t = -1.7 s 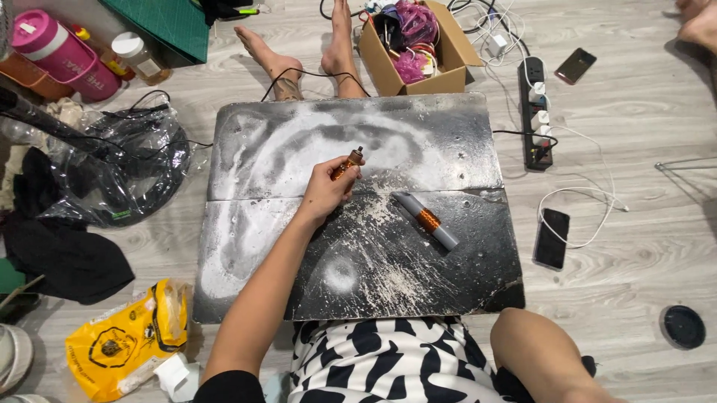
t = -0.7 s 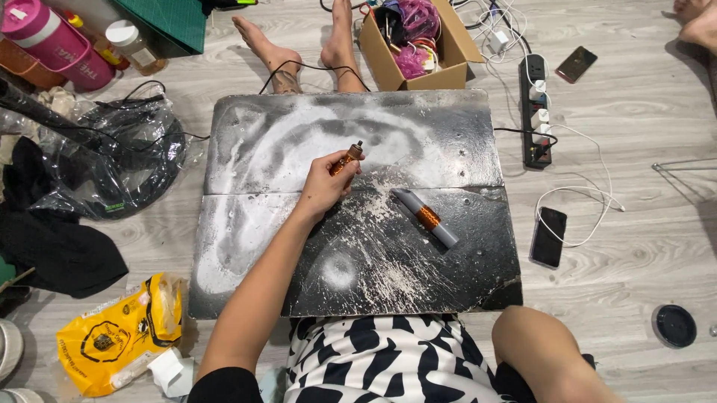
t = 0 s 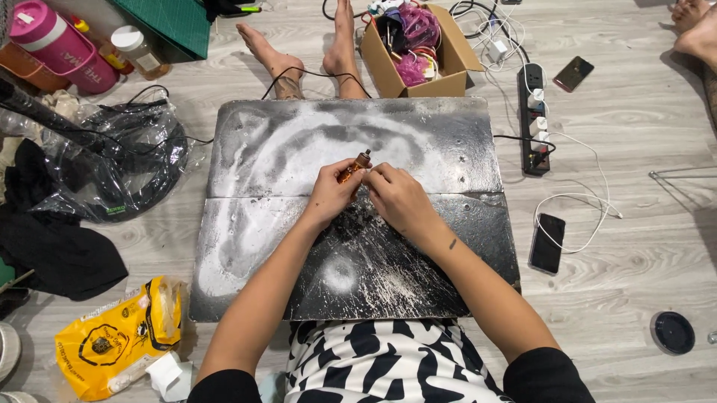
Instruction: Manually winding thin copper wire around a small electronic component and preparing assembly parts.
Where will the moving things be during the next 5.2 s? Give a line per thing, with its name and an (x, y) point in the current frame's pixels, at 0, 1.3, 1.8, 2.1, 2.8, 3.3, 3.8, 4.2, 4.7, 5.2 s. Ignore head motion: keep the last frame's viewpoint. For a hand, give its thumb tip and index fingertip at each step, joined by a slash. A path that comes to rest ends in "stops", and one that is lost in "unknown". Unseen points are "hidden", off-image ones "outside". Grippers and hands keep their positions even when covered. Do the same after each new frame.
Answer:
small copper-wound motor rotor: (355, 167) (357, 168) (357, 167) (354, 165) (350, 162) (344, 155) (343, 157) (352, 162) (348, 160) (353, 163)
right hand: (372, 185)/(368, 180) (375, 189)/(371, 184) (376, 185)/(364, 170) (378, 186)/(365, 171) (382, 186)/(366, 162) (373, 180)/(366, 175) (381, 177)/(378, 171) (374, 178)/(364, 167) stops

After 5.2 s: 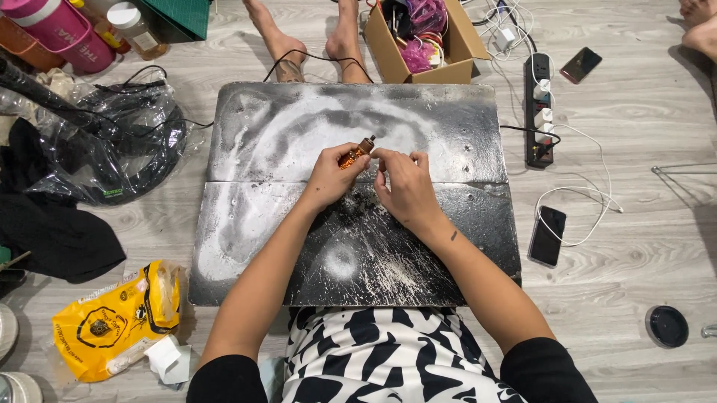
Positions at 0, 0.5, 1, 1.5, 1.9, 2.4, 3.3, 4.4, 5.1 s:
small copper-wound motor rotor: (357, 152) (357, 153) (359, 154) (352, 149) (346, 147) (357, 157) (349, 149) (356, 165) (361, 187)
left hand: (367, 157)/(371, 157) (367, 159)/(371, 159) (371, 160)/(374, 160) (362, 154)/(366, 155) (356, 154)/(359, 152) (371, 163)/(371, 163) (360, 155)/(362, 156) (367, 178)/(365, 175) (366, 202)/(365, 196)
right hand: (384, 170)/(373, 153) (383, 174)/(374, 156) (385, 176)/(376, 153) (384, 178)/(375, 154) (378, 182)/(373, 150) (382, 175)/(366, 152) (382, 182)/(376, 171) (389, 176)/(383, 173) (377, 188)/(375, 188)

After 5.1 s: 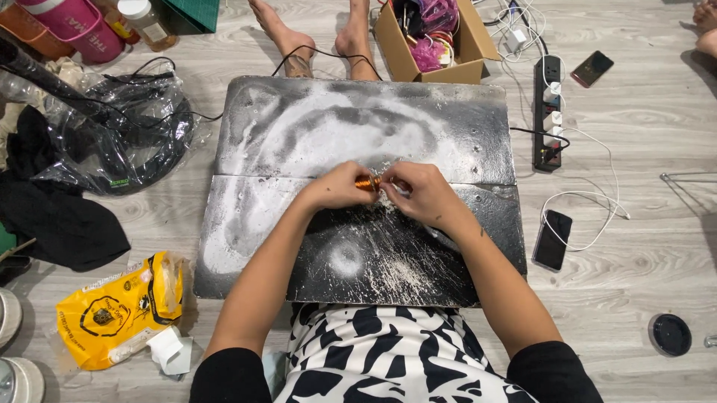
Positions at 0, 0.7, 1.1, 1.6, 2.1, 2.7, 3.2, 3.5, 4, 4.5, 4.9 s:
small copper-wound motor rotor: (369, 182) (371, 209) (359, 169) (369, 194) (365, 199) (368, 174) (358, 151) (352, 147) (335, 134) (343, 155) (381, 201)
left hand: (373, 197)/(371, 191) (369, 224)/(364, 220) (359, 187)/(357, 185) (367, 208)/(364, 204) (362, 216)/(363, 208) (369, 188)/(366, 183) (369, 161)/(367, 167) (363, 158)/(362, 164) (349, 142)/(348, 149) (356, 162)/(355, 171) (382, 211)/(376, 212)
right hand: (386, 184)/(384, 184) (385, 184)/(384, 182) (381, 193)/(377, 190) (381, 180)/(378, 177) (382, 184)/(379, 179) (385, 180)/(383, 175) (387, 174)/(384, 172) (390, 172)/(384, 169) (397, 163)/(395, 162) (403, 166)/(400, 164) (395, 163)/(392, 162)

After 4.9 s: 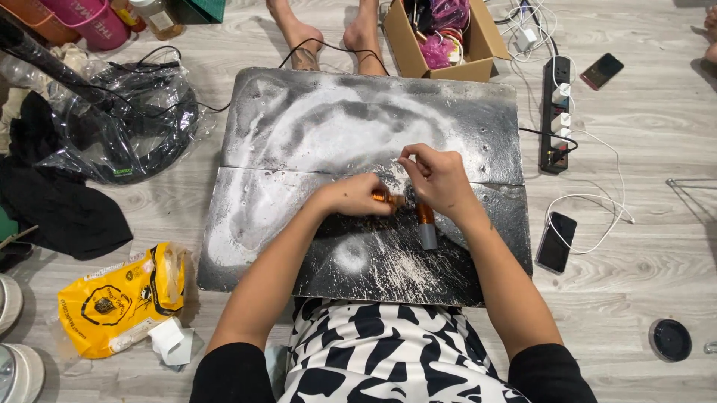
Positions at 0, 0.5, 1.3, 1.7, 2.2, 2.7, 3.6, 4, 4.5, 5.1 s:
small copper-wound motor rotor: (387, 198) (365, 161) (371, 170) (375, 197) (370, 177) (371, 190) (370, 191) (367, 179) (369, 180) (370, 153)
left hand: (388, 208)/(381, 209) (368, 182)/(368, 175) (372, 190)/(372, 184) (367, 209)/(370, 201) (373, 194)/(375, 188) (370, 204)/(368, 196) (368, 204)/(370, 197) (369, 198)/(370, 190) (369, 195)/(370, 188) (377, 165)/(378, 168)
right hand: (404, 160)/(400, 159) (394, 185)/(390, 185) (391, 192)/(390, 190) (391, 175)/(390, 174) (389, 186)/(383, 178) (389, 183)/(384, 183) (387, 186)/(384, 185) (387, 186)/(381, 181) (388, 182)/(386, 180) (392, 180)/(388, 174)

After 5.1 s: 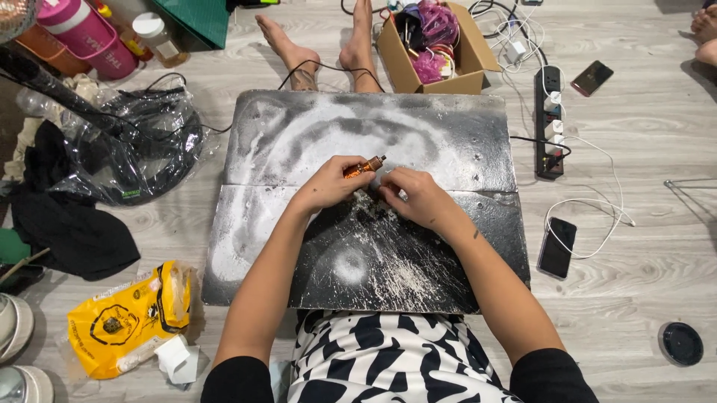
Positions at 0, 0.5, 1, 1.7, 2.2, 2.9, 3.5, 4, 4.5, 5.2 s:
small copper-wound motor rotor: (364, 167) (362, 160) (359, 156) (319, 133) (212, 120) (169, 160) (118, 199) (281, 161) (335, 192) (337, 179)
gray tube spool of copper wire: (381, 182) (381, 189) (388, 190) (415, 159) (438, 154) (457, 143) (434, 151) stops
left hand: (371, 177)/(373, 180) (371, 169)/(370, 176) (370, 165)/(368, 174) (333, 135)/(333, 147) (226, 115)/(232, 125) (192, 153)/(194, 153) (142, 193)/(148, 190) (303, 172)/(300, 165) (347, 201)/(343, 195) (342, 184)/(335, 195)
right hand: (386, 191)/(382, 186) (387, 186)/(386, 185) (407, 185)/(382, 187) (420, 169)/(418, 153) (446, 165)/(446, 150) (459, 152)/(462, 128) (442, 165)/(433, 138) (382, 168)/(372, 145) (360, 182)/(356, 185) (358, 195)/(355, 193)

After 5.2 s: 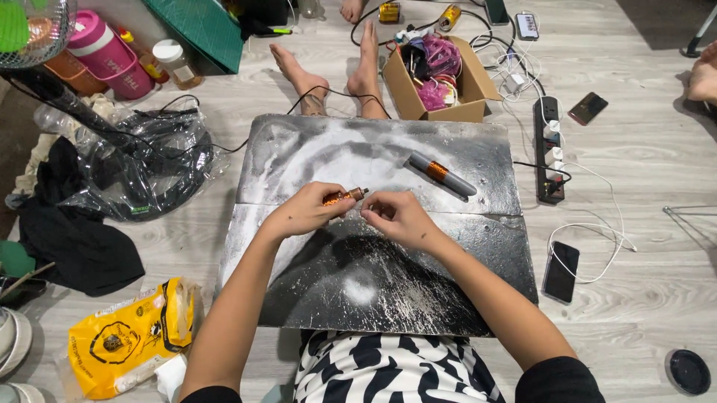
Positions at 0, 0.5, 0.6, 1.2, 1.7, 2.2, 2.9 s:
small copper-wound motor rotor: (346, 197) (346, 236) (349, 227) (342, 199) (343, 202) (342, 204) (345, 208)
green and white carton: hidden hidden hidden (488, 4) (376, 43) (413, 33) (229, 124)
left hand: (351, 202)/(344, 213) (358, 244)/(347, 249) (358, 235)/(354, 239) (349, 204)/(343, 218) (349, 208)/(347, 220) (349, 211)/(345, 221) (349, 216)/(345, 225)
right hand: (366, 213)/(363, 211) (362, 214)/(358, 213) (363, 214)/(361, 213) (455, 105)/(462, 86) (405, 33)/outside outside (270, 170)/(276, 111)

